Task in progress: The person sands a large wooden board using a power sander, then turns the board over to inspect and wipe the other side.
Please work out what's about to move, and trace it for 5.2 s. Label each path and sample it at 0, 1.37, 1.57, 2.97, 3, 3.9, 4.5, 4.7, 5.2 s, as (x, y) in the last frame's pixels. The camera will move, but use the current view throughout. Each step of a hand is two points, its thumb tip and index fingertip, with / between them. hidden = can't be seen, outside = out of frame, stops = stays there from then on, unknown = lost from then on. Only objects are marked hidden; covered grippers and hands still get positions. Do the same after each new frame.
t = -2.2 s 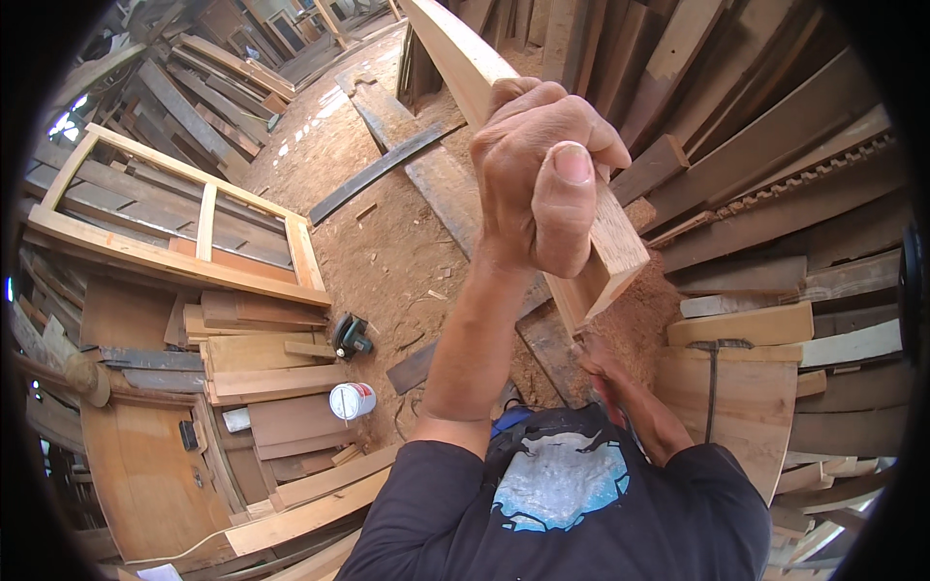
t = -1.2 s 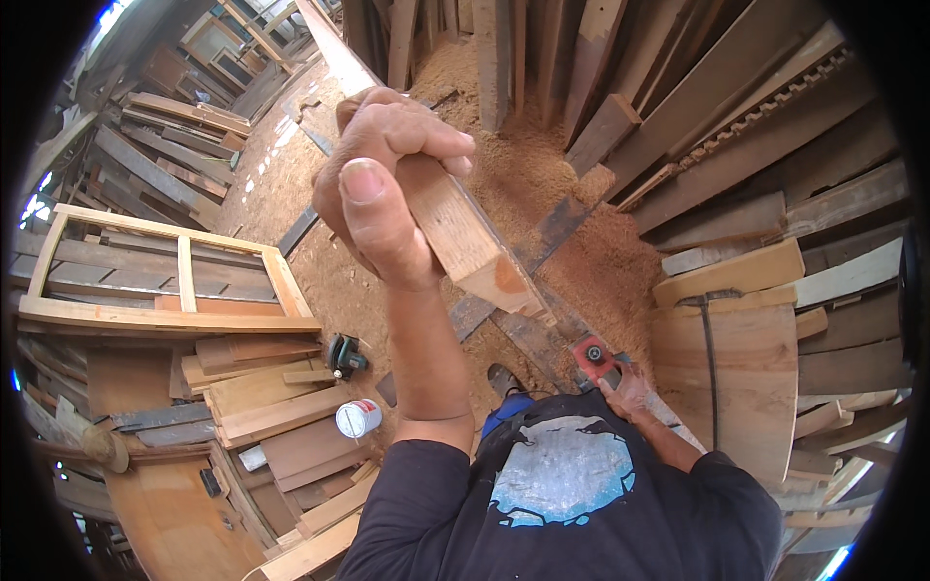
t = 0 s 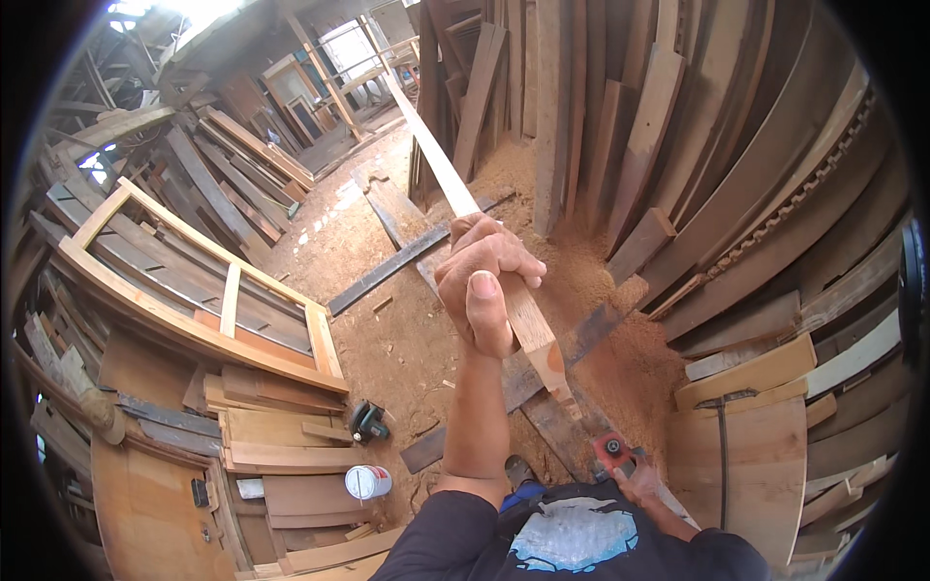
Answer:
large striped wooden board: (477, 244) (436, 330) (466, 341) (485, 324) stops
red electric planer (power sander): (618, 460) (589, 443) (589, 443) (589, 443) (589, 443) (617, 468) (588, 458) (552, 440) (472, 451)
left hand: (481, 276)/(530, 273) (341, 472)/(359, 447) (405, 484)/(424, 472) (449, 442)/(455, 457) (454, 443)/(456, 459) (542, 431)/(532, 400) (475, 463)/(458, 462) (473, 461)/(473, 464) (462, 474)/(477, 474)
right hand: (613, 473)/(631, 456) (564, 407)/(546, 412) (599, 399)/(589, 409) (603, 368)/(600, 382) (602, 371)/(601, 384) (632, 492)/(640, 487) (607, 469)/(609, 464) (578, 447)/(583, 454) (492, 467)/(499, 472)

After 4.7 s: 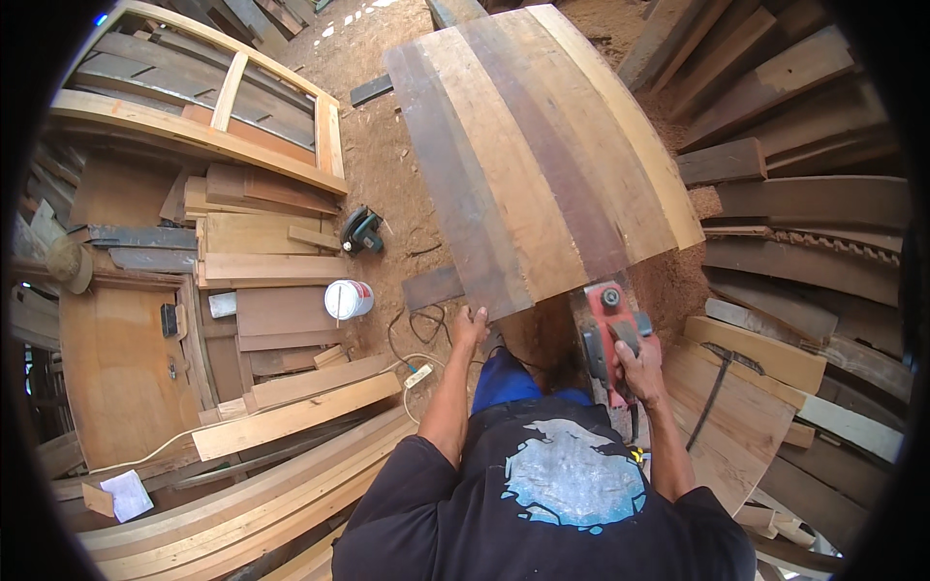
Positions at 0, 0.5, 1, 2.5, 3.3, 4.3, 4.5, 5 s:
large striped wooden board: (535, 148) (532, 153) (532, 153) (524, 149) (534, 163) (539, 147) (549, 152) (561, 139)
red electric planer (power sander): (615, 334) (499, 302) (443, 263) (652, 371) (645, 376) (643, 360) stops
left hand: (481, 307)/(478, 309) (464, 318)/(479, 322) (502, 370)/(502, 346) (422, 223)/(401, 222) (439, 199)/(423, 203) (434, 204)/(421, 203) (439, 213)/(426, 212) (459, 195)/(447, 195)
right hand: (618, 343)/(616, 351) (518, 331)/(520, 337) (467, 285)/(479, 279) (634, 381)/(639, 374) (623, 399)/(626, 400) (676, 250)/(672, 253) (679, 271)/(675, 272) (695, 267)/(691, 269)

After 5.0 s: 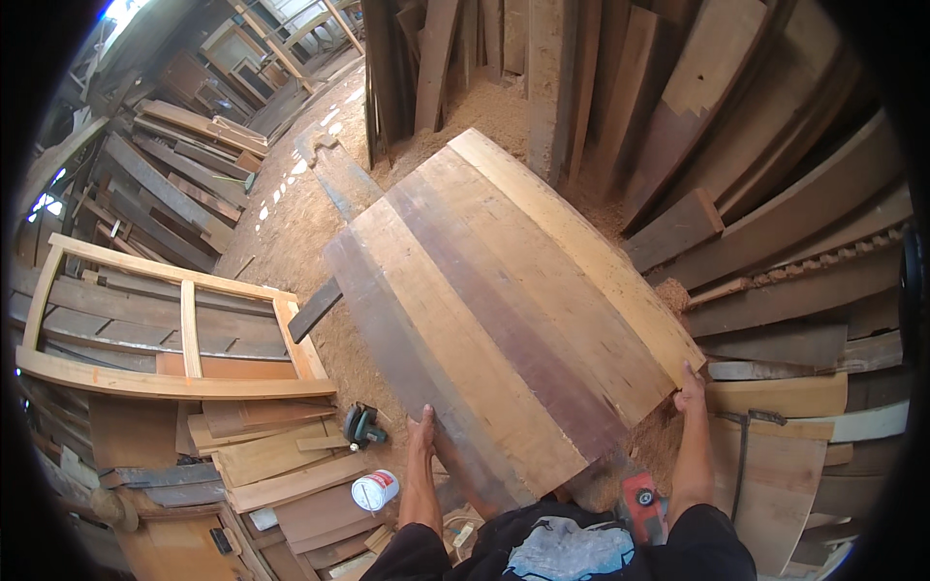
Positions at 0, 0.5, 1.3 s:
large striped wooden board: (501, 312) (502, 316) (504, 339)
left hand: (429, 407)/(421, 403) (441, 396)/(417, 390) (538, 494)/(515, 470)
right hand: (685, 361)/(682, 359) (692, 412)/(691, 414) (644, 525)/(650, 511)

